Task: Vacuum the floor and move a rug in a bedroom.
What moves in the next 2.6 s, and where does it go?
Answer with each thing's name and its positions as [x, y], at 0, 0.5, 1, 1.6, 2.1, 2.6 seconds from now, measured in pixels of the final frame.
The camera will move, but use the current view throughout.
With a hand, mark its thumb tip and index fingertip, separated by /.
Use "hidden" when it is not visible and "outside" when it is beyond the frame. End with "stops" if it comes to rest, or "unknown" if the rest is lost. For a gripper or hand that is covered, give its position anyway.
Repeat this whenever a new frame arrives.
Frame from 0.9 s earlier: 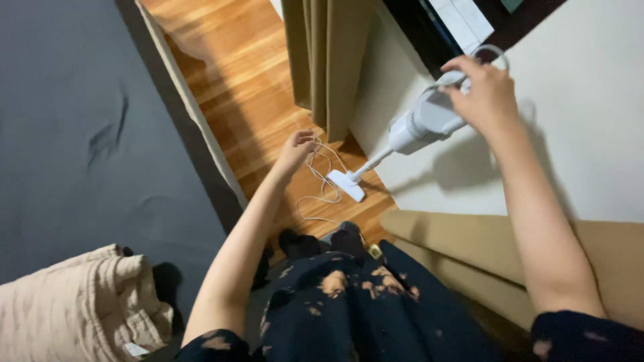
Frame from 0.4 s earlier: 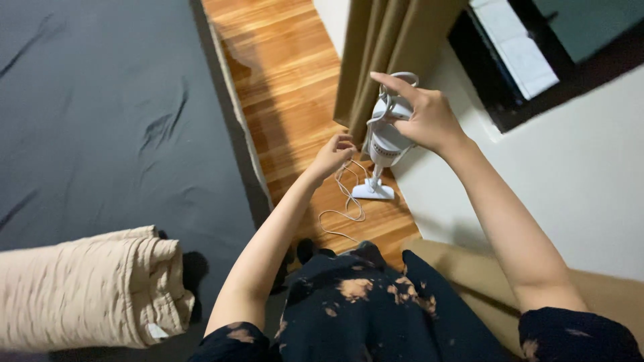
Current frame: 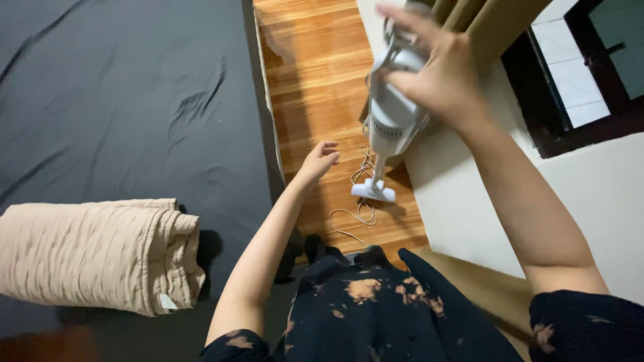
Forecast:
white stick vacuum cleaner: [390, 126] [322, 123] [294, 128] [303, 102] [327, 78] [278, 33]
left hand: [339, 153]/[337, 143] [341, 142]/[303, 104] [320, 143]/[276, 105] [323, 151]/[300, 120] [329, 138]/[323, 142] [301, 107]/[301, 116]
right hand: [384, 78]/[379, 25] [312, 92]/[312, 37] [277, 116]/[267, 62] [303, 36]/[312, 32] outside/[353, 1] [316, 191]/[313, 168]

